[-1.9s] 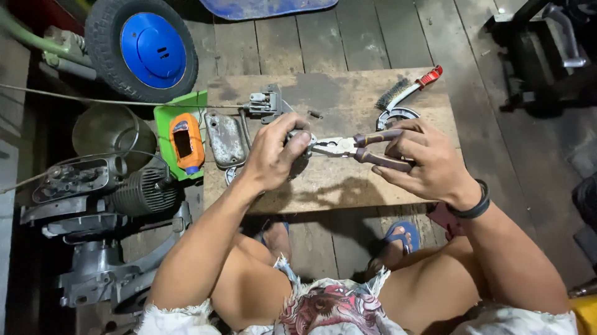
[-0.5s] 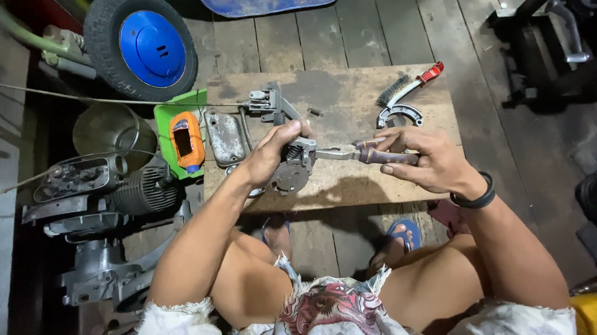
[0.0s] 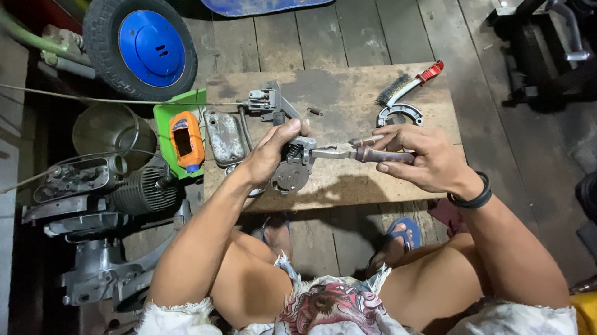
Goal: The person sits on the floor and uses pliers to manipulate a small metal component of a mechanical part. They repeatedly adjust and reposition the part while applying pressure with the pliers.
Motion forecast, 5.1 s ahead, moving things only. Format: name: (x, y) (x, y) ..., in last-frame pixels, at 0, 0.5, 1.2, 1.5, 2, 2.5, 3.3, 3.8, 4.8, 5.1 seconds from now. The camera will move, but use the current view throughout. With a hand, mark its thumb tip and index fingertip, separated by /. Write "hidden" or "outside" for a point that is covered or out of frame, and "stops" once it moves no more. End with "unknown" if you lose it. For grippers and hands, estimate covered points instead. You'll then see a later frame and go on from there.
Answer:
left hand: (297, 123)/(313, 139) (305, 125)/(317, 143) (308, 133)/(307, 143) (301, 130)/(303, 141) (302, 125)/(313, 141) (299, 136)/(312, 147) (302, 140)/(313, 146) (305, 145)/(309, 148) (304, 145)/(311, 148) (301, 147)/(314, 149)

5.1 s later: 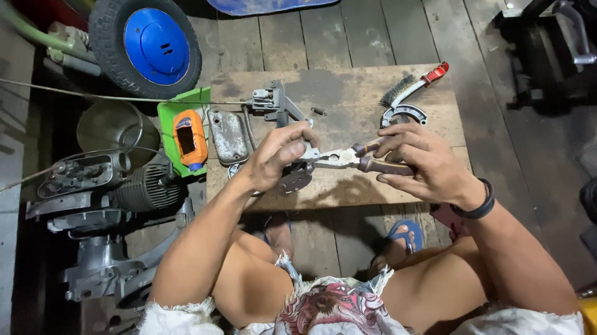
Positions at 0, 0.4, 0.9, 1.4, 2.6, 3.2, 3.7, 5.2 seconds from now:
pliers with purple handles: (361, 157) (361, 156) (357, 156) (358, 147) (377, 146) (383, 154) stops
round gray metal mechanical part with spring: (298, 170) (297, 169) (294, 170) (298, 158) (294, 159) (235, 113) (196, 109) (271, 144)
left hand: (305, 146)/(318, 148) (303, 144)/(313, 149) (299, 140)/(312, 149) (311, 124)/(313, 138) (285, 134)/(293, 122) (211, 84)/(215, 83) (165, 85)/(183, 90) (267, 146)/(276, 122)
right hand: (381, 173)/(390, 166) (380, 172)/(388, 164) (377, 174)/(387, 166) (377, 166)/(389, 156) (377, 154)/(385, 150) (436, 75)/(437, 84) (386, 81)/(389, 82) (282, 133)/(285, 132)

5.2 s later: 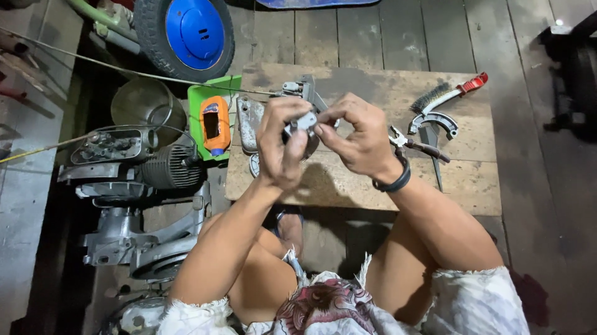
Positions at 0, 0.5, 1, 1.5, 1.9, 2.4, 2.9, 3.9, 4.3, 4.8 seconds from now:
pliers with purple handles: (407, 146) (406, 148) (407, 147) (430, 96) (476, 69) (378, 169) (376, 169) (386, 162) stops
round gray metal mechanical part with spring: (304, 133) (270, 121) (282, 115) (301, 113) (303, 120) (307, 162) (311, 167) (326, 163) (327, 163) (326, 157)
left hand: (301, 134)/(311, 111) (249, 100)/(248, 95) (260, 92)/(259, 92) (293, 87)/(291, 88) (294, 92)/(296, 93) (312, 128)/(321, 132) (318, 134)/(325, 137) (338, 129)/(341, 138) (335, 131)/(340, 137) (338, 138)/(334, 132)
right hand: (316, 123)/(318, 122) (408, 148)/(419, 143) (397, 155)/(420, 145) (423, 104)/(442, 92) (460, 93)/(473, 78) (394, 185)/(392, 176) (393, 185)/(386, 178) (405, 179)/(403, 172) stops

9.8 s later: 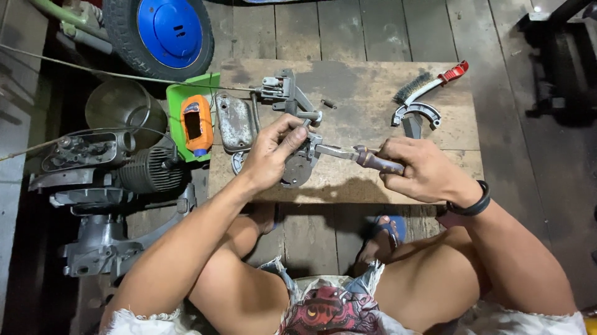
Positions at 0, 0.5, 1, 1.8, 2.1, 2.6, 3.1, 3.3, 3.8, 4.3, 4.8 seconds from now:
left hand: (304, 128)/(311, 132) (301, 127)/(310, 127) (303, 130)/(311, 130) (297, 133)/(304, 128) (295, 126)/(305, 124) (302, 128)/(310, 133) (310, 137)/(309, 132) (308, 135)/(304, 127) (290, 127)/(299, 129) (300, 128)/(307, 131) (301, 130)/(309, 134)

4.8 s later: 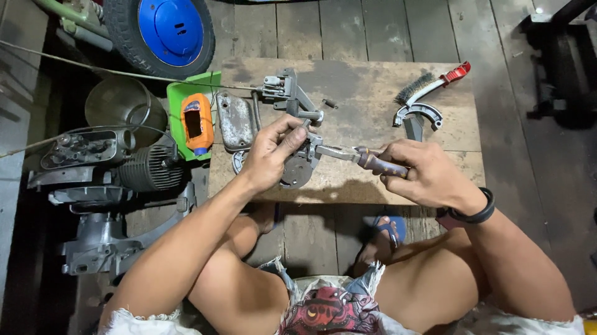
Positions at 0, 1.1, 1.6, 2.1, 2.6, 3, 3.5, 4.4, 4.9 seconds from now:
left hand: (304, 130)/(311, 134) (305, 129)/(314, 132) (306, 129)/(313, 131) (307, 130)/(314, 132) (307, 131)/(314, 132) (310, 141)/(311, 132) (304, 137)/(311, 136) (309, 140)/(311, 136) (305, 136)/(313, 133)

